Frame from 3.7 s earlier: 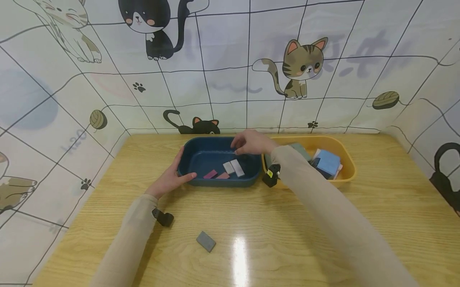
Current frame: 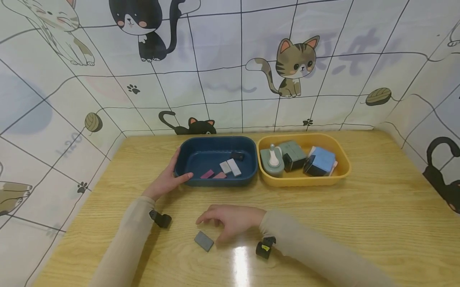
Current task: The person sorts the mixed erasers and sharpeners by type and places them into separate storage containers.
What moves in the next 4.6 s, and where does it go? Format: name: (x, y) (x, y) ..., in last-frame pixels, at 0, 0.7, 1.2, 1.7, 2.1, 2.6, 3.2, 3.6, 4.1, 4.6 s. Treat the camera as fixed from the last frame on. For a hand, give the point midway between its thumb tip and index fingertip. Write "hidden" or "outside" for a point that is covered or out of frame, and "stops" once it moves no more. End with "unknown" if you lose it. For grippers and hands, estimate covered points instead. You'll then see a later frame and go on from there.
gray rectangular eraser: (204, 241) (204, 241) (205, 239) (210, 231) (214, 222) (216, 216) (219, 202) (219, 196) (218, 186) (217, 177)
right hand: (210, 234) (208, 244) (209, 242) (213, 234) (217, 224) (219, 219) (221, 204) (221, 198) (221, 188) (219, 179)

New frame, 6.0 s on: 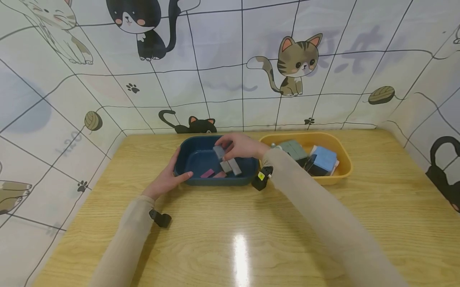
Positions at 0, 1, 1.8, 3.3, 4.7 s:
gray rectangular eraser: (219, 151) (200, 164) stops
right hand: (222, 153) (223, 152) (229, 161) (250, 169) (286, 177)

